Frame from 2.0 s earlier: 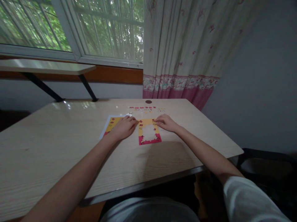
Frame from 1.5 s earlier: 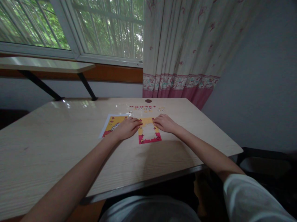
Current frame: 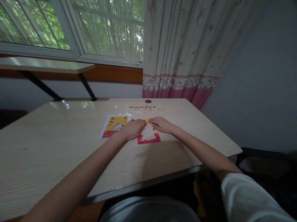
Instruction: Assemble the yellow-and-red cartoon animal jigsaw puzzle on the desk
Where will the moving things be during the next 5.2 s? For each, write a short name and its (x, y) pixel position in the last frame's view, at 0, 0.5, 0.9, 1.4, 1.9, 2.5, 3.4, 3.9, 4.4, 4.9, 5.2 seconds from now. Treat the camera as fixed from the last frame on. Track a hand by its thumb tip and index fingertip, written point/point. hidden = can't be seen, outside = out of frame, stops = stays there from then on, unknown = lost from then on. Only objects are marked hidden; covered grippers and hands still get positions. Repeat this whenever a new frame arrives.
left hand: (145, 127)/(147, 126) (144, 125)/(146, 122) (143, 125)/(146, 121) (138, 129)/(140, 127) (138, 130)/(140, 126) (139, 129)/(140, 126) (146, 128)/(146, 124) (141, 124)/(142, 122) (139, 125)/(140, 122) (140, 128)/(140, 121) (140, 128)/(141, 122)
right hand: (152, 125)/(147, 123) (152, 122)/(148, 120) (152, 123)/(148, 120) (156, 130)/(153, 127) (156, 126)/(154, 125) (155, 127)/(153, 124) (152, 125)/(148, 123) (154, 122)/(152, 120) stops

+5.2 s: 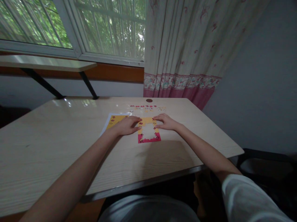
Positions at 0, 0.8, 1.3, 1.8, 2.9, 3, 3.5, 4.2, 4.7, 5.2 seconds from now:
yellow jigsaw piece: hidden hidden hidden hidden hidden hidden hidden (162, 119) (150, 122) (148, 120)
left hand: (140, 128)/(141, 121) (140, 138)/(140, 123) (145, 134)/(144, 122) (146, 133)/(144, 122) (140, 132)/(139, 123) (140, 132)/(139, 123) (139, 132)/(139, 123) (140, 128)/(139, 124) (146, 124)/(146, 124) (144, 121)/(144, 122)
right hand: (154, 128)/(152, 120) (158, 139)/(153, 120) (153, 134)/(150, 122) (153, 133)/(150, 122) (156, 129)/(153, 121) (157, 126)/(154, 119) (153, 114)/(149, 114) (164, 120)/(162, 120) (151, 120)/(151, 119) (152, 119)/(151, 119)

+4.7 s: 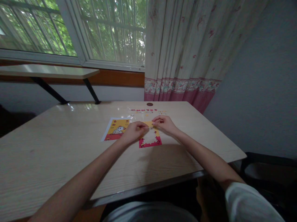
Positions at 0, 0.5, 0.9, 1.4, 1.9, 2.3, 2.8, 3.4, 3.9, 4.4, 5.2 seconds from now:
left hand: (147, 127)/(147, 128) (145, 125)/(145, 126) (146, 126)/(146, 127) (138, 125)/(142, 125) (140, 130)/(146, 129) stops
right hand: (152, 124)/(152, 123) (153, 123)/(152, 123) (153, 124)/(152, 123) (153, 124)/(154, 124) (151, 128)/(152, 128) (151, 130)/(150, 129) (153, 131)/(150, 129) (153, 130)/(150, 130) (153, 131)/(150, 129) (153, 121)/(151, 120) (155, 119)/(154, 118)

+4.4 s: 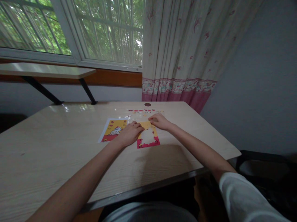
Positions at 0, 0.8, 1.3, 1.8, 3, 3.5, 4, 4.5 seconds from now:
yellow jigsaw piece: hidden (152, 115) (149, 124) (149, 124) (149, 128) (150, 129) hidden hidden
left hand: (140, 131)/(145, 130) (139, 131)/(144, 129) (149, 128)/(150, 129) (148, 125)/(148, 126) (142, 130)/(148, 129) (145, 131)/(149, 130) (139, 128)/(143, 125) (138, 130)/(138, 127)
right hand: (151, 122)/(148, 120) (153, 119)/(151, 118) (151, 125)/(149, 123) (152, 125)/(151, 122) (152, 129)/(152, 126) (152, 130)/(152, 129) (155, 128)/(153, 125) (155, 130)/(153, 125)

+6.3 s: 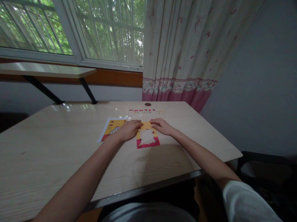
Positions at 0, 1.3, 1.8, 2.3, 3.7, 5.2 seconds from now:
yellow jigsaw piece: hidden hidden hidden hidden (170, 121) (143, 128)
left hand: (137, 128)/(143, 126) (136, 129)/(139, 128) (135, 130)/(139, 128) (133, 130)/(139, 127) (133, 132)/(137, 132) (138, 125)/(139, 127)
right hand: (152, 126)/(148, 123) (154, 129)/(151, 125) (154, 129)/(151, 126) (156, 125)/(153, 122) (170, 122)/(169, 121) (147, 127)/(147, 126)

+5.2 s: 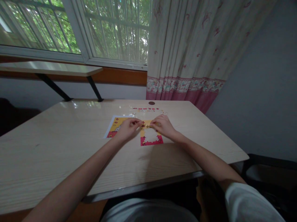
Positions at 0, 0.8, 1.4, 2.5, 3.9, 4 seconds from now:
left hand: (142, 123)/(143, 125) (138, 130)/(140, 130) (141, 133)/(144, 132) (137, 131)/(143, 131) stops
right hand: (150, 125)/(151, 124) (149, 129)/(149, 129) (149, 131)/(149, 130) (159, 132)/(156, 122) stops

